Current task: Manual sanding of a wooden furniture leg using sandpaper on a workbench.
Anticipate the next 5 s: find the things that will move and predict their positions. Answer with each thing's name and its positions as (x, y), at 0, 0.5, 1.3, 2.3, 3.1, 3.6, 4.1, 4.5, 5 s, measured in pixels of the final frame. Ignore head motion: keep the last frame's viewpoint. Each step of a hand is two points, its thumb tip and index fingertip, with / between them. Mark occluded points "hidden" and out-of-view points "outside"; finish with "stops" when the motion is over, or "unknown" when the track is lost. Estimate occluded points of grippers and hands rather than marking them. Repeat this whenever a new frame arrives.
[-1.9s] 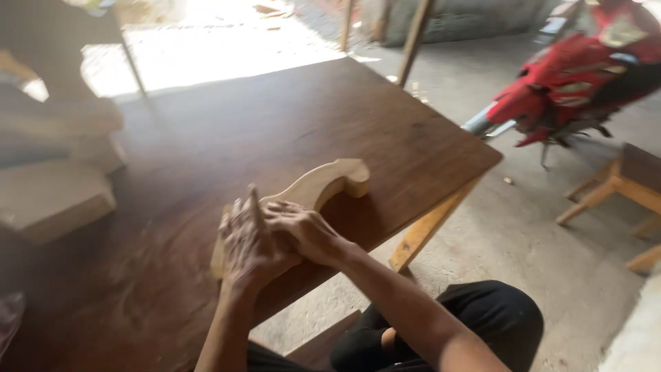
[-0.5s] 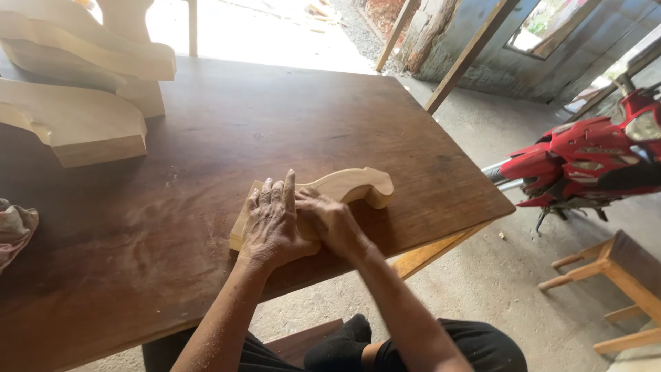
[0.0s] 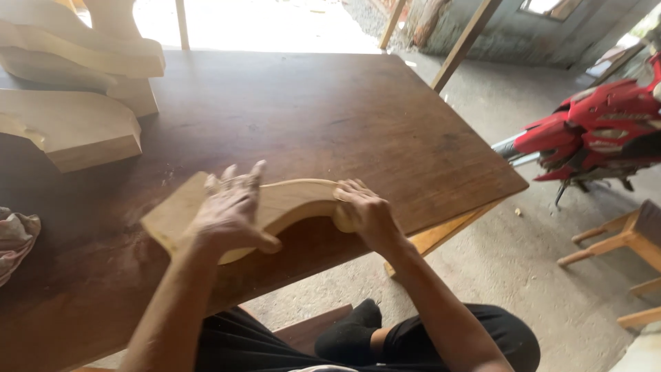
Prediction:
curved wooden furniture leg: (248, 207) (208, 206) (211, 209) (224, 197) (214, 205) stops
small piece of sandpaper: hidden hidden hidden hidden (315, 204) (309, 186) (299, 181) (300, 189) (302, 199)
left hand: (269, 252)/(254, 166) (290, 211)/(270, 175) (278, 205)/(266, 156) (298, 204)/(277, 157) (298, 212)/(271, 155) (291, 207)/(268, 155) (291, 204)/(269, 152) (292, 205)/(267, 154) (268, 197)/(268, 154)
right hand: (340, 201)/(336, 189) (298, 195)/(291, 190) (310, 207)/(305, 202) (314, 197)/(305, 193) (322, 206)/(315, 201) (313, 196)/(309, 194) (300, 182)/(299, 186) (314, 201)/(309, 197) (306, 209)/(298, 203)

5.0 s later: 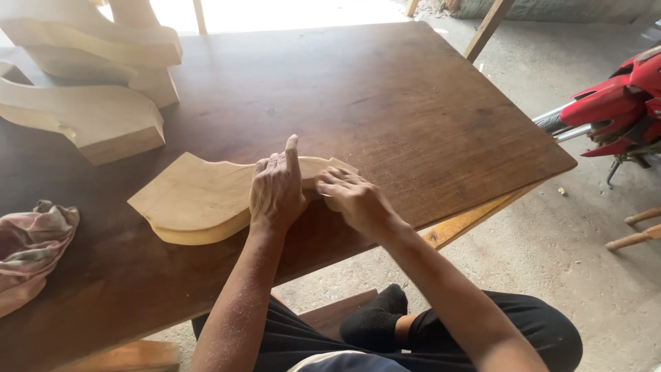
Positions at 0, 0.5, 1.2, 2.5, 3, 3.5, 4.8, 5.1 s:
small piece of sandpaper: (324, 180) (313, 179) (329, 184) (351, 185) (357, 173) (352, 172) (350, 165) (351, 161)
left hand: (290, 179)/(288, 135) (310, 179)/(286, 139) (294, 182)/(289, 139) (322, 190)/(289, 142) (322, 191)/(296, 140) (322, 183)/(289, 137) (284, 176)/(287, 138) (283, 171)/(287, 133)
right hand: (329, 190)/(321, 184) (325, 187)/(316, 180) (335, 202)/(325, 193) (350, 193)/(345, 181) (359, 183)/(357, 174) (354, 186)/(356, 175) (354, 175)/(358, 166) (363, 152)/(359, 149)

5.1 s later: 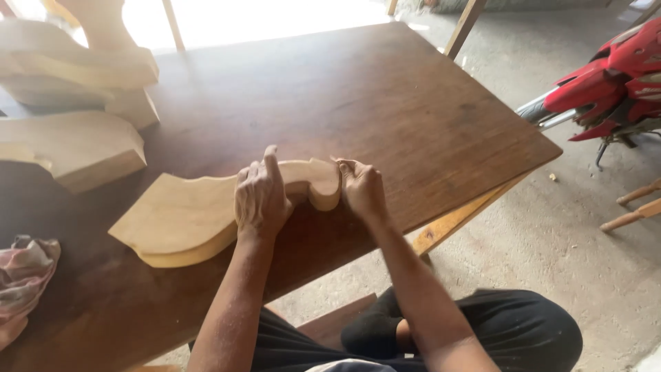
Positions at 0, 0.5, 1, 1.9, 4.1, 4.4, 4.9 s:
curved wooden furniture leg: (225, 204) (239, 199) (245, 203) (239, 205) (253, 211) (232, 207) (244, 201)
small piece of sandpaper: (339, 165) (334, 178) (328, 192) (327, 193) hidden (296, 182) (304, 179)
left hand: (270, 181)/(271, 143) (331, 176)/(313, 133) (313, 211)/(284, 161) (310, 215)/(280, 166) (241, 155)/(221, 144) (168, 192)/(135, 192) (189, 184)/(162, 181)
right hand: (350, 156)/(346, 153) (341, 180)/(343, 172) (328, 214)/(316, 201) (328, 217)/(318, 202) (271, 212)/(255, 200) (299, 194)/(284, 185) (310, 189)/(297, 188)

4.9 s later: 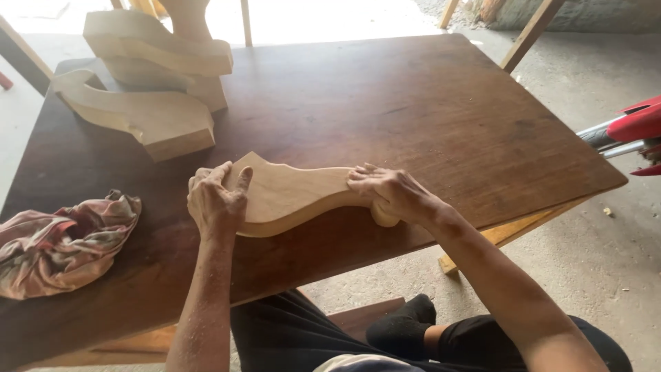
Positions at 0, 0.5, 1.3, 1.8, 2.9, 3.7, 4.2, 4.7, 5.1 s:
curved wooden furniture leg: (294, 191) (299, 189) (299, 187) (310, 193) (360, 191) (332, 188) (313, 196) (316, 191) (320, 183)
small piece of sandpaper: (353, 178) (339, 177) (288, 173) (418, 177) (444, 124) (391, 163) (354, 189) (345, 190) hidden
left hand: (250, 168)/(226, 163) (249, 165)/(229, 160) (252, 166)/(234, 160) (256, 157)/(244, 179) (318, 230)/(302, 201) (322, 251)/(245, 191) (288, 249)/(206, 178) (282, 231)/(208, 166) (278, 224)/(221, 156)
right hand: (357, 187)/(345, 185) (344, 189)/(331, 184) (304, 180)/(293, 171) (418, 175)/(407, 174) (472, 119)/(452, 115) (334, 189)/(329, 191) (351, 194)/(346, 184) (346, 205)/(333, 195) (305, 202)/(291, 192)

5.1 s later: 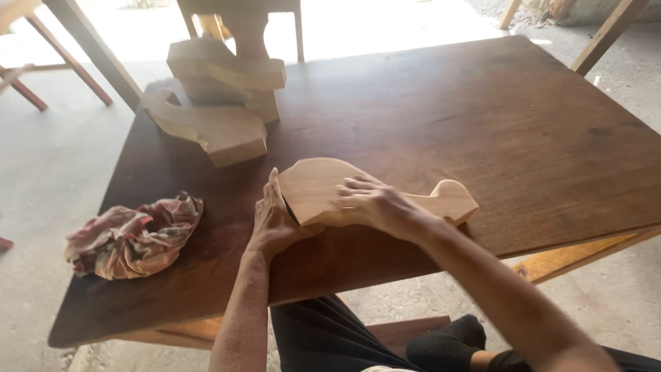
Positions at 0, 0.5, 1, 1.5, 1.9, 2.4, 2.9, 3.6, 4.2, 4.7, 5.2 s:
curved wooden furniture leg: (362, 193) (369, 194) (368, 192) (371, 191) (380, 194) (378, 193) (382, 194) (380, 193) (373, 196) stops
small piece of sandpaper: hidden hidden hidden hidden (334, 194) (338, 191) (349, 194) hidden hidden (336, 175) (337, 172)
left hand: (322, 232)/(272, 168) (329, 230)/(280, 166) (330, 226)/(282, 164) (333, 224)/(287, 163) (336, 228)/(291, 167) (334, 224)/(288, 164) (338, 222)/(292, 163) (337, 222)/(293, 163) (333, 229)/(286, 168) stops
right hand: (347, 211)/(334, 201) (350, 209)/(338, 201) (359, 212)/(345, 206) (360, 209)/(344, 204) (344, 203)/(329, 199) (348, 200)/(334, 194) (360, 202)/(345, 196) (375, 207)/(364, 203) (376, 210)/(364, 205) (333, 194)/(321, 185) (327, 194)/(315, 175)

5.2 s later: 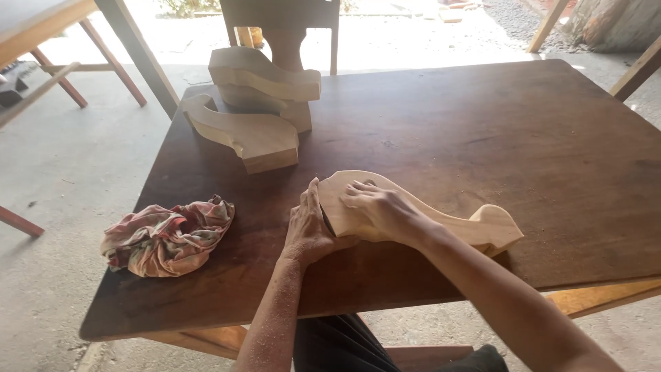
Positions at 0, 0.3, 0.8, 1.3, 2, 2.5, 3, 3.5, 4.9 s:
small piece of sandpaper: (365, 187) (338, 170) hidden hidden (367, 192) (387, 199) (386, 193) (381, 186) (372, 191)
right hand: (353, 208)/(342, 189) (332, 185)/(321, 176) (330, 178)/(325, 175) (332, 186)/(324, 179) (355, 214)/(345, 199) (373, 220)/(361, 206) (375, 228)/(367, 210) (366, 216)/(357, 194) (366, 220)/(359, 207)

